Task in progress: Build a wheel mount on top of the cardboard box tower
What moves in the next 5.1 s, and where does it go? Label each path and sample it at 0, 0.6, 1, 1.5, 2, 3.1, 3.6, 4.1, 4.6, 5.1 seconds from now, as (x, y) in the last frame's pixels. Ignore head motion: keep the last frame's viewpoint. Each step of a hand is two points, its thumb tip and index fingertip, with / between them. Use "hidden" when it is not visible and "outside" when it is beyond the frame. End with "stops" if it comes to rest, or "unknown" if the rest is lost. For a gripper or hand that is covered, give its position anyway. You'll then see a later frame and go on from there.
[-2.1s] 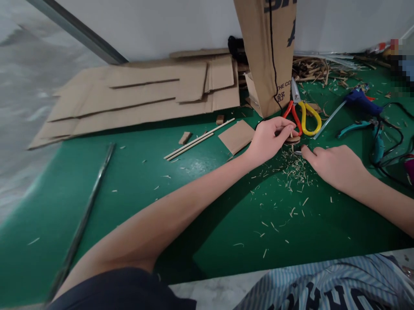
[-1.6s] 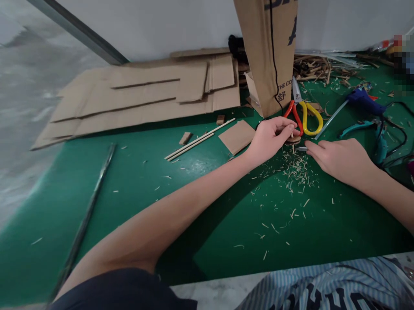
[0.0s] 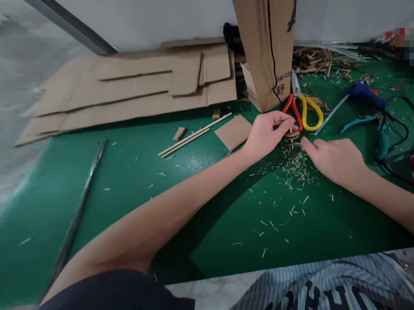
right hand: (321, 149)/(304, 138) (318, 146)/(307, 137) (325, 154)/(305, 143) (322, 149)/(304, 140) (324, 151)/(305, 142) (325, 153)/(307, 144) (325, 155)/(308, 145) (323, 150)/(308, 142) stops

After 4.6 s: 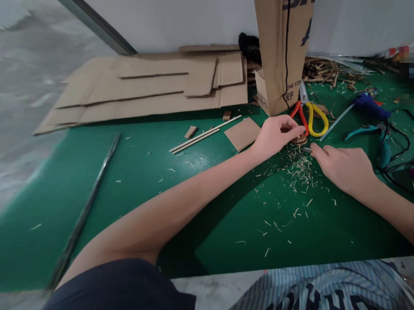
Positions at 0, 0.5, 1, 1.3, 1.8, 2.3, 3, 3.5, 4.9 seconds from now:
right hand: (329, 157)/(314, 147) (326, 155)/(313, 146) (329, 159)/(312, 149) (328, 159)/(313, 148) (326, 156)/(311, 145) (318, 157)/(316, 152) (325, 156)/(312, 149) (324, 152)/(311, 143) (326, 158)/(312, 149)

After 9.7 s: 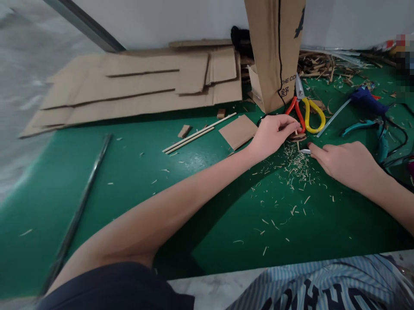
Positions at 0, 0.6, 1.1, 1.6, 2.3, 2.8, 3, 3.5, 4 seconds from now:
metal utility knife: (307, 152) (307, 147) (308, 151) (306, 144) (308, 143) (308, 151) (307, 144) (307, 142) (305, 145)
right hand: (321, 155)/(312, 147) (320, 151)/(312, 145) (322, 155)/(311, 146) (319, 147)/(310, 139) (317, 148)/(312, 138) (321, 153)/(311, 145) (322, 147)/(312, 138) (318, 147)/(311, 138) (319, 149)/(310, 142)

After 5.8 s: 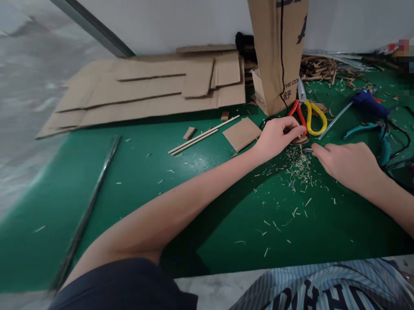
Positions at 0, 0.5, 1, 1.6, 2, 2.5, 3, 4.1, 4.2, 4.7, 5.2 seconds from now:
cardboard wheel on wooden axle: (299, 139) (301, 140) (295, 129) (308, 128) (311, 128) (310, 128) (307, 129) (296, 134) stops
metal utility knife: (309, 151) (312, 154) (313, 145) (314, 143) (314, 143) (314, 143) (314, 143) (308, 143) (309, 141) (315, 143) (316, 144)
left hand: (305, 127)/(297, 137) (306, 128)/(297, 138) (296, 113)/(295, 124) (300, 123)/(301, 124) (300, 128)/(302, 126) (300, 129)/(302, 126) (300, 126)/(298, 125) (297, 123)/(300, 124) (298, 125)/(300, 124) (296, 121)/(299, 124) (294, 121)/(298, 122)
right hand: (326, 153)/(315, 146) (322, 157)/(316, 149) (318, 150)/(313, 140) (322, 137)/(322, 139) (324, 133)/(328, 135) (326, 133)/(329, 129) (324, 137)/(328, 131) (312, 144)/(310, 145) (314, 143)/(313, 145) (314, 144)/(310, 139) (322, 138)/(310, 138)

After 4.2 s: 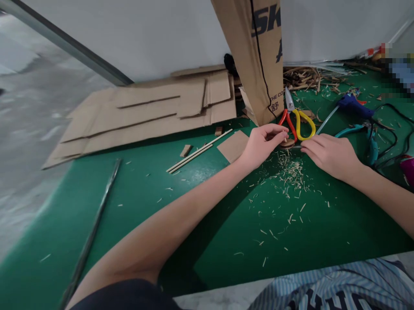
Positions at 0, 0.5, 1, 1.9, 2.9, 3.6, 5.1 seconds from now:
metal utility knife: (299, 148) (305, 149) (305, 151) (305, 156) (301, 155) (295, 149) (297, 154)
right hand: (304, 149)/(304, 151) (304, 150)/(301, 145) (311, 144)/(301, 145) (307, 152)/(297, 154) (311, 152)/(304, 152) (300, 149)/(310, 153) (301, 155)/(311, 157)

